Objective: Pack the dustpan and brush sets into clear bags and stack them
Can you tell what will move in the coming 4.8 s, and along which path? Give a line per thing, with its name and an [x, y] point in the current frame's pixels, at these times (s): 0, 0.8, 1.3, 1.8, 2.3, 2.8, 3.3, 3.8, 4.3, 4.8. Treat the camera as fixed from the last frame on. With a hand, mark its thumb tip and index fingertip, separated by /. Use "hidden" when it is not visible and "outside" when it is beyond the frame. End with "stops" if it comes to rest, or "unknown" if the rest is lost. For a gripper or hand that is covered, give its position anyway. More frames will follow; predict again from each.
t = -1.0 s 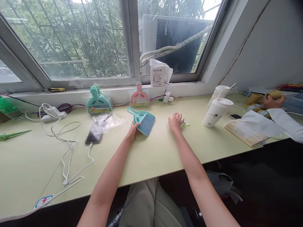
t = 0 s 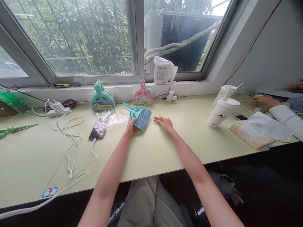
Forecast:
teal dustpan and brush set: [140, 117] [143, 116] [146, 116] [148, 117] [147, 123] [146, 120] [146, 114] [149, 112] [151, 109] [151, 109]
colorful paper label: [159, 119] [148, 118] [148, 118] [152, 118] [150, 122] [149, 120] [150, 117] [152, 116] [154, 113] [154, 113]
clear plastic bag: [113, 119] [113, 119] [113, 119] [110, 120] [119, 120] [125, 113] [133, 109] [142, 104] [146, 105] [148, 105]
left hand: [137, 118]/[135, 115] [145, 122]/[142, 116] [145, 122]/[143, 115] [127, 117]/[126, 114] [127, 123]/[128, 119] [135, 119]/[136, 115] unknown
right hand: [158, 120]/[157, 118] [146, 123]/[145, 117] [151, 120]/[151, 118] [152, 120]/[153, 118] [153, 124]/[152, 121] [150, 122]/[150, 119] [150, 119]/[151, 118] [152, 118]/[154, 117] [154, 117]/[156, 116] [154, 116]/[156, 114]

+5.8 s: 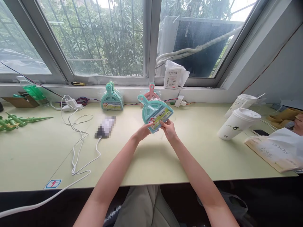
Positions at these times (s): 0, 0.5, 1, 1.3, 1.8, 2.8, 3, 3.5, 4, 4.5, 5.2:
teal dustpan and brush set: [156, 113] [158, 113] [147, 116] [152, 120] [151, 119] [161, 116] [161, 116] [160, 114] [156, 117] [152, 108] [149, 99]
colorful paper label: [160, 118] [161, 117] [149, 119] [153, 124] [152, 123] [160, 120] [161, 122] [159, 121] [156, 123] [152, 113] [149, 104]
clear plastic bag: [156, 112] [158, 111] [147, 117] [152, 121] [151, 120] [161, 117] [161, 116] [160, 114] [156, 117] [152, 108] [149, 98]
left hand: [153, 121]/[157, 118] [155, 122]/[155, 119] [142, 122]/[143, 120] [147, 126]/[148, 123] [145, 125]/[147, 123] [154, 134]/[150, 116] [153, 128]/[155, 123] [150, 123]/[149, 121] [146, 123]/[145, 121] [143, 113]/[143, 112] [141, 104]/[141, 102]
right hand: [160, 121]/[161, 118] [161, 120]/[162, 118] [165, 124]/[163, 116] [164, 121]/[163, 122] [164, 120]/[162, 119] [168, 123]/[170, 122] [168, 123]/[171, 121] [168, 122]/[171, 121] [166, 123]/[168, 121] [162, 115]/[161, 112] [159, 106]/[162, 98]

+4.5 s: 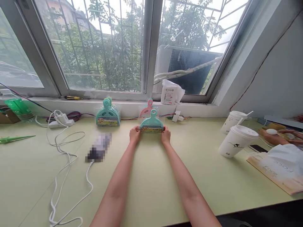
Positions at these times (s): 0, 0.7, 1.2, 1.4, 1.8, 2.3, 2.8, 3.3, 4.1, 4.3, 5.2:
teal dustpan and brush set: [152, 124] [148, 114] stops
colorful paper label: [151, 130] [147, 120] stops
clear plastic bag: [152, 124] [148, 114] stops
teal dustpan: [107, 117] [107, 117] [107, 117] [107, 117] [107, 117] [107, 117] [107, 117] [107, 117] [107, 117] [107, 116] [143, 117]
teal brush with blue bristles: [107, 118] [107, 118] [107, 118] [107, 118] [107, 118] [107, 118] [107, 118] [107, 118] [107, 118] [107, 118] [143, 118]
colorful paper label: [107, 122] [107, 122] [107, 122] [107, 122] [107, 122] [107, 122] [107, 122] [107, 122] [107, 122] [107, 123] [144, 125]
clear plastic bag: [107, 116] [107, 116] [107, 116] [107, 116] [107, 116] [107, 116] [107, 116] [107, 116] [107, 116] [106, 116] [143, 119]
left hand: [141, 130]/[141, 128] [139, 119]/[139, 117] [140, 120]/[140, 117] [140, 120]/[140, 117] [140, 120]/[140, 117] [141, 120]/[140, 116] [142, 120]/[139, 115] [122, 124]/[118, 117] [101, 121]/[95, 118] [100, 120]/[95, 119] [136, 124]/[134, 123]
right hand: [162, 131]/[161, 129] [158, 122]/[160, 114] [157, 122]/[160, 114] [157, 122]/[160, 114] [157, 124]/[161, 114] [157, 123]/[160, 116] [157, 124]/[161, 116] [155, 138]/[156, 129] [147, 145]/[146, 146] [147, 145]/[146, 146] [148, 141]/[145, 139]

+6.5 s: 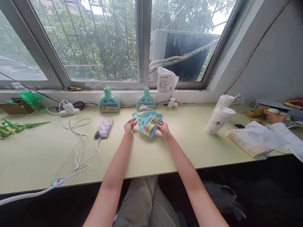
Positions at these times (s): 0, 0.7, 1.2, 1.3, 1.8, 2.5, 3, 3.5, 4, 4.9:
teal dustpan: [149, 122] [153, 120] [149, 124] [148, 124] [146, 124] [150, 126] [158, 129] [148, 130] [147, 130] [162, 129]
teal brush with blue bristles: [149, 122] [153, 121] [148, 125] [147, 125] [145, 125] [149, 127] [153, 130] [173, 131] [172, 132] [160, 130]
colorful paper label: [151, 124] [154, 123] [151, 129] [151, 132] [151, 133] [190, 125] stops
clear plastic bag: [145, 122] [124, 117] stops
left hand: [132, 119]/[132, 119] [137, 119]/[140, 120] [140, 119]/[141, 121] [139, 119]/[141, 120] [138, 119]/[139, 121] [143, 120]/[145, 123] [149, 121]/[152, 123] [138, 124]/[139, 125] [139, 123]/[138, 124] [152, 131]/[152, 135]
right hand: [155, 124]/[157, 120] [157, 123]/[158, 121] [153, 129]/[153, 131] [153, 130]/[154, 131] [152, 130]/[156, 133] [158, 121]/[157, 122] [159, 121]/[157, 125] [170, 123]/[170, 125] [168, 127]/[170, 127] [158, 127]/[158, 127]

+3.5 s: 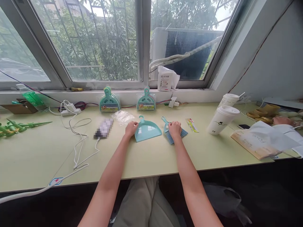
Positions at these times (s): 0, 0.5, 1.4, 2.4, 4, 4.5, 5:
teal dustpan: [147, 131] [147, 130] [162, 129] [159, 128] hidden [144, 121] [148, 121]
teal brush with blue bristles: [173, 131] [172, 132] [160, 130] [159, 129] hidden [145, 122] [147, 122]
colorful paper label: [192, 125] [192, 125] [192, 125] [192, 125] [156, 127] [166, 116] [150, 124]
left hand: [138, 124]/[138, 125] [138, 123]/[138, 124] [152, 131]/[151, 135] [145, 129]/[147, 130] unknown
right hand: [170, 123]/[170, 125] [168, 127]/[170, 127] [158, 127]/[158, 127] [154, 128]/[153, 128] [160, 127]/[157, 124] [170, 117]/[168, 116] [149, 127]/[150, 121]

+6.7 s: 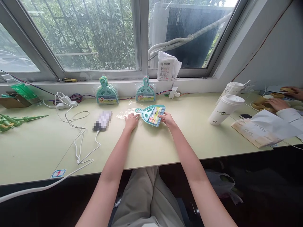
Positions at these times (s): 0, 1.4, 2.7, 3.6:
teal dustpan: [152, 115] [152, 109] [157, 106] [147, 105]
teal brush with blue bristles: [152, 115] [153, 110] [157, 107] [147, 106]
colorful paper label: [155, 115] [155, 112] [158, 111] [149, 110]
clear plastic bag: [126, 112] [136, 102] [155, 106] [147, 107]
left hand: [137, 118]/[139, 115] [141, 111]/[138, 103] [151, 112]/[154, 110] [141, 112]/[140, 107]

